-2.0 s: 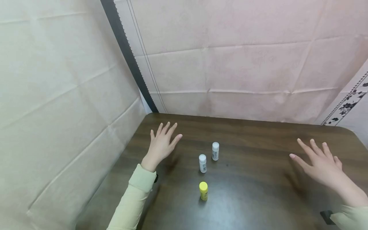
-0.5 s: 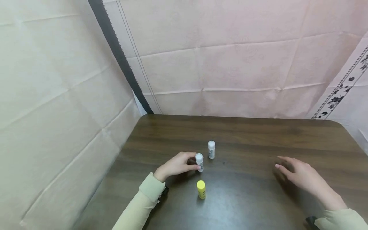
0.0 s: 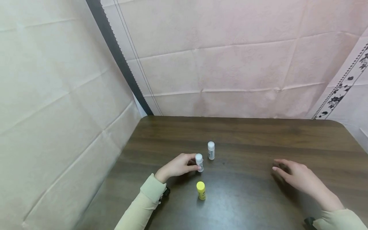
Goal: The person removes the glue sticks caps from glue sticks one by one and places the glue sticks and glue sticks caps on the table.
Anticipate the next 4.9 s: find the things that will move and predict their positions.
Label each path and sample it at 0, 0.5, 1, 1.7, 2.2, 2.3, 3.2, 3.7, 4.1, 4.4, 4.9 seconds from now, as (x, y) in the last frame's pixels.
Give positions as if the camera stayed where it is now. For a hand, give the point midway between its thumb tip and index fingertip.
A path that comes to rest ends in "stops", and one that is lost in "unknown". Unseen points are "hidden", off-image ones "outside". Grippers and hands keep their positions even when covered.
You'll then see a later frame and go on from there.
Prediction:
white glue stick: (200, 164) (192, 151) (184, 141) (197, 139) (209, 141) (214, 141) (222, 146) (221, 147) (222, 146) (220, 148) (220, 149)
clear plastic cap: (199, 157) (193, 144) (186, 134) (206, 138) (219, 140) (223, 141) (233, 146) (233, 147) stops
left hand: (200, 165) (193, 153) (185, 144) (196, 143) (207, 144) (211, 144) (220, 147) (219, 149) (220, 149) (218, 151) (217, 153)
right hand: (272, 164) (275, 159) (279, 154) (269, 147) (253, 142) (244, 141) (228, 148) (227, 150) stops

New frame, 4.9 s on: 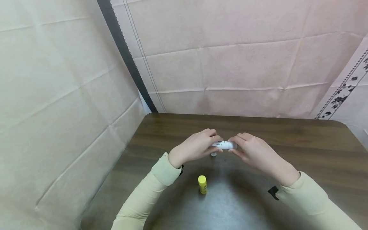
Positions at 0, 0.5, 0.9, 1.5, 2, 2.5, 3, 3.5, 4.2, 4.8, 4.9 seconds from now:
white glue stick: (222, 145) (223, 147) (223, 146) (206, 142) (196, 136) (190, 134) (189, 134) (190, 136) (192, 139) stops
clear plastic cap: (234, 145) (235, 147) (235, 147) (257, 142) (275, 133) (297, 128) (302, 132) (310, 157) (308, 160) (295, 154) (295, 154)
left hand: (219, 149) (220, 151) (220, 150) (206, 145) (195, 139) (190, 137) (189, 137) (190, 140) (191, 143) stops
right hand: (229, 147) (231, 149) (232, 148) (252, 143) (271, 135) (294, 129) (300, 134) (307, 157) (307, 158) (294, 152) (295, 152)

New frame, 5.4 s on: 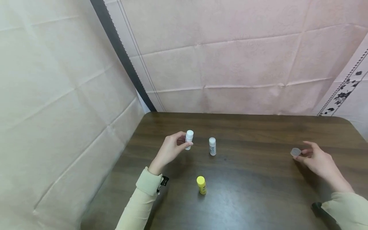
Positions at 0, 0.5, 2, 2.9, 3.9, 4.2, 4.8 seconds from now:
white glue stick: (189, 140) (185, 141) (183, 146) stops
left hand: (190, 141) (186, 142) (184, 147) (198, 134) (215, 148) (216, 151) (215, 148)
right hand: (298, 148) (305, 152) (299, 155) (302, 157) (294, 160) (291, 160) (290, 160)

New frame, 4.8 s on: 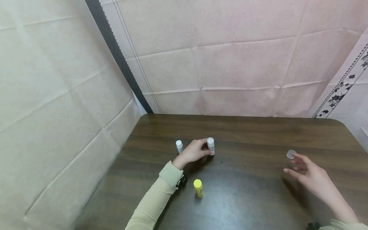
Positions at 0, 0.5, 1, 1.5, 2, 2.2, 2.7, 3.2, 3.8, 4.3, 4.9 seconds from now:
white glue stick: (211, 147) (205, 137) (206, 137) (210, 144) (216, 147) (217, 148) (218, 151) (221, 153) (219, 156) stops
clear plastic cap: (210, 141) (205, 132) (213, 134) (220, 143) (226, 147) (227, 148) (229, 151) (232, 154) (230, 156) stops
left hand: (212, 150) (207, 140) (205, 140) (208, 147) (213, 150) (214, 151) (216, 154) (218, 157) (217, 160) stops
right hand: (286, 162) (287, 161) (283, 160) (280, 159) (253, 152) (236, 152) (226, 154) (225, 159) (223, 160) (225, 158) (225, 161)

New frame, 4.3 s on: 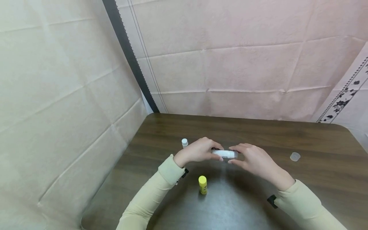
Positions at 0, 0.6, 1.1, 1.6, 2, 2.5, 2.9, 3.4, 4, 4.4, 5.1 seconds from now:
white glue stick: (224, 154) (223, 156) (222, 157) (222, 157) (222, 159) (225, 159) (201, 150) (186, 142) (180, 147) stops
clear plastic cap: (236, 155) (235, 156) (234, 158) (235, 159) (235, 160) (238, 161) (271, 148) (287, 144) (329, 144) (325, 155) (312, 178)
left hand: (221, 158) (222, 160) (221, 161) (220, 162) (220, 163) (220, 163) (200, 154) (186, 146) (179, 151) stops
right hand: (229, 156) (230, 159) (229, 160) (228, 161) (229, 162) (231, 161) (265, 150) (283, 145) (323, 141) (321, 153) (307, 176)

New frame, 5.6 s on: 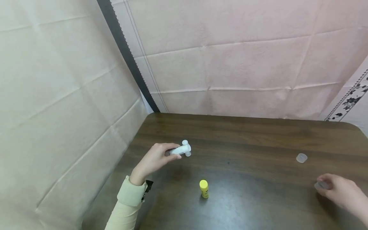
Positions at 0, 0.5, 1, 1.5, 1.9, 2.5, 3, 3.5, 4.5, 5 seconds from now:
white glue stick: (181, 150) (183, 151) (187, 149) (191, 149) (197, 152) (198, 155) (196, 155) stops
left hand: (179, 154) (182, 155) (188, 152) (194, 152) (198, 154) (198, 157) (196, 157) (195, 157) (184, 154) (185, 160)
right hand: (317, 186) (317, 186) (317, 188) (317, 187) (317, 187) (315, 186) (315, 185) (315, 185) (313, 175) (310, 176)

